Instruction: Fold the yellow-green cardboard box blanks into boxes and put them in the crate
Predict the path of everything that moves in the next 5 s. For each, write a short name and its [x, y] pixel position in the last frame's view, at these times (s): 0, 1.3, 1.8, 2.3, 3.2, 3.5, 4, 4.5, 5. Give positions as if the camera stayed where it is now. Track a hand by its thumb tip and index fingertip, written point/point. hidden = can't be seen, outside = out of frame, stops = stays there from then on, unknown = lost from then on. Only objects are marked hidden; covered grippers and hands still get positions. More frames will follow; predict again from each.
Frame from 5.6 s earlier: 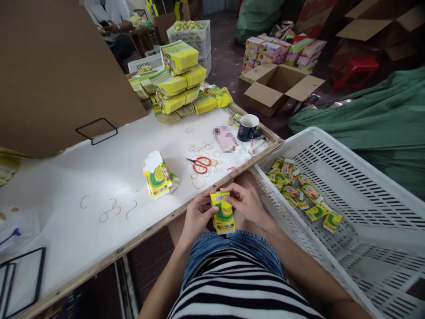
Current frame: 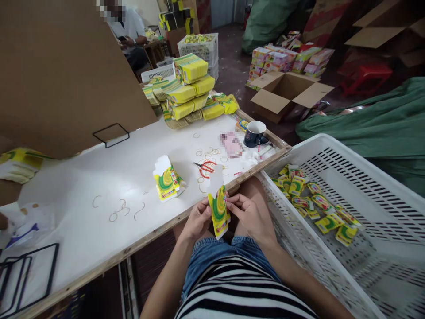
yellow-green cardboard box: [218, 208] [225, 204] [230, 219] [227, 210] [227, 210] [231, 213] [266, 196] [318, 171] [318, 171]
yellow-green cardboard box: [166, 179] [166, 179] [166, 179] [166, 179] [166, 179] [166, 179] [165, 179] [167, 178] [220, 210]
left hand: [212, 208]/[221, 197] [220, 207]/[208, 187] [223, 219]/[218, 205] [222, 211]/[221, 194] [223, 209]/[220, 193] [227, 208]/[225, 194] [175, 197]/[171, 186] [174, 204]/[177, 196] [211, 208]/[217, 197]
right hand: [226, 202]/[226, 202] [229, 205]/[230, 186] [231, 206]/[230, 206] [232, 200]/[226, 195] [226, 202]/[223, 193] [231, 198]/[227, 196] [286, 176]/[290, 172] [226, 196]/[220, 203] [227, 206]/[229, 203]

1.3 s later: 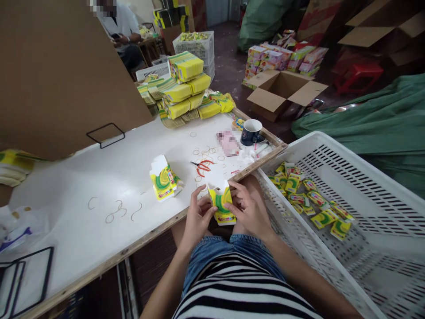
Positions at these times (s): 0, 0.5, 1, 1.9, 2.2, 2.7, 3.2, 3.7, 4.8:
yellow-green cardboard box: [222, 203] [227, 218] [224, 208] [224, 209] [228, 212] [262, 194] [312, 168] stops
yellow-green cardboard box: [162, 178] [162, 178] [162, 178] [162, 178] [162, 178] [162, 179] [164, 178] [217, 209] [228, 214]
left hand: [218, 206]/[206, 187] [221, 218]/[216, 204] [220, 210]/[218, 194] [220, 208]/[218, 192] [224, 207]/[222, 193] [172, 197]/[168, 186] [171, 204]/[174, 196] [209, 207]/[215, 196] [223, 216]/[215, 192]
right hand: [226, 204]/[228, 185] [229, 205]/[227, 205] [229, 199]/[223, 194] [223, 201]/[220, 192] [228, 196]/[225, 195] [282, 175]/[286, 171] [224, 195]/[217, 202] [225, 205]/[227, 202] [230, 198]/[227, 199]

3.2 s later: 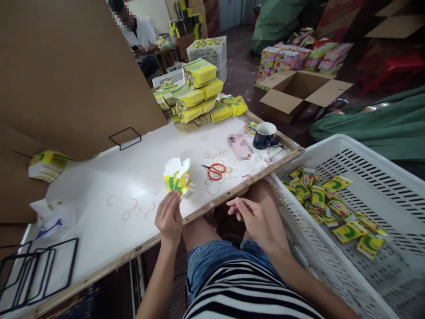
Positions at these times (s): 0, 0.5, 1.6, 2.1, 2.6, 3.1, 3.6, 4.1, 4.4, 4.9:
yellow-green cardboard box: [177, 179] [229, 212] [240, 218] [240, 214] [238, 214] [316, 168] hidden hidden hidden hidden
yellow-green cardboard box: hidden [178, 179] [178, 179] [178, 179] [178, 179] [177, 176] [239, 188] [232, 207] [233, 207] [239, 214]
left hand: [183, 204]/[186, 197] [220, 209]/[227, 199] [235, 220]/[226, 195] [237, 214]/[235, 196] [237, 212]/[233, 195] [198, 198]/[190, 182] [230, 223]/[234, 209] [227, 212]/[236, 202] [226, 203]/[229, 198] [235, 216]/[230, 198]
right hand: [236, 199]/[229, 205] [237, 208]/[238, 205] [242, 202]/[239, 203] [241, 207]/[238, 195] [240, 206]/[238, 195] [284, 184]/[293, 176] [239, 197]/[235, 198] [238, 206]/[235, 202] [237, 206]/[233, 206] [244, 204]/[238, 196]

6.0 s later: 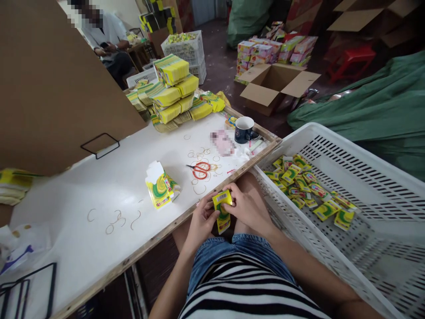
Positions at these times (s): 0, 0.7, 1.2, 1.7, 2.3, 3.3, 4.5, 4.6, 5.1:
yellow-green cardboard box: [158, 186] [156, 189] [216, 192] [220, 211] [222, 204] [228, 208] [228, 212] [247, 184] hidden
left hand: [222, 211]/[218, 194] [175, 205]/[165, 190] [211, 227]/[218, 218] [216, 214]/[224, 202] [221, 204]/[206, 188] [226, 209]/[223, 194] [225, 209]/[221, 194] [206, 204]/[200, 188] [157, 206]/[158, 198]
right hand: [227, 205]/[224, 191] [265, 176]/[271, 166] [223, 199]/[218, 203] [225, 207]/[225, 204] [227, 201]/[228, 192] [230, 200]/[225, 189] [233, 197]/[230, 194] [258, 183]/[258, 181] [247, 184]/[246, 182]

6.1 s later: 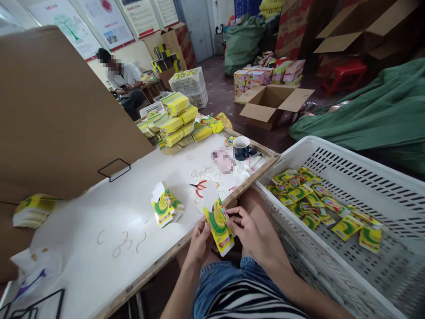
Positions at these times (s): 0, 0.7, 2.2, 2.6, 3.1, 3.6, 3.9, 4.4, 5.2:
yellow-green cardboard box: [218, 224] [223, 222] [229, 230] [228, 233] [253, 202] hidden hidden hidden hidden
yellow-green cardboard box: [163, 206] [163, 206] [163, 206] [163, 206] [163, 206] [161, 205] [161, 204] [202, 211] [219, 229]
left hand: [208, 223]/[217, 214] [218, 217]/[218, 211] [226, 233]/[226, 212] [227, 231]/[224, 213] [207, 220]/[201, 203] [168, 224]/[167, 212] [161, 222]/[167, 216] [194, 243]/[201, 233] [213, 234]/[216, 216]
right hand: [225, 221]/[226, 214] [228, 217]/[225, 218] [233, 224]/[230, 211] [233, 220]/[227, 211] [263, 198]/[262, 192] [221, 226]/[214, 186] [209, 229]/[203, 205] [210, 216]/[204, 223] [220, 224]/[218, 217]

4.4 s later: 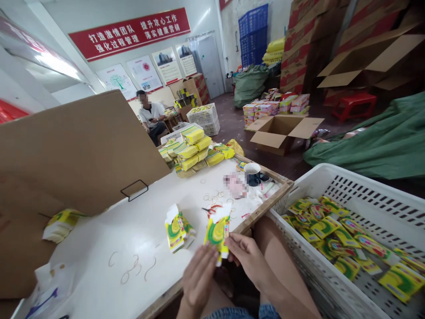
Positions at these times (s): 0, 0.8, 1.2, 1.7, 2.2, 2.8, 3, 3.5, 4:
yellow-green cardboard box: [217, 234] [234, 256] [236, 259] [239, 254] [248, 266] [247, 252] [247, 252] [244, 250] [281, 217]
left hand: [209, 268]/[217, 256] [228, 261]/[231, 242] [230, 252]/[232, 243] [234, 250]/[220, 230] [243, 265]/[238, 247] [243, 251]/[236, 233] [243, 251]/[238, 233] [240, 248]/[234, 230] [217, 243]/[211, 225]
right hand: [225, 239]/[219, 247] [235, 251]/[233, 243] [238, 252]/[236, 252] [243, 246]/[240, 229] [249, 245]/[243, 249] [252, 232]/[245, 226] [248, 243]/[242, 231] [247, 242]/[241, 227] [275, 217]/[274, 211]

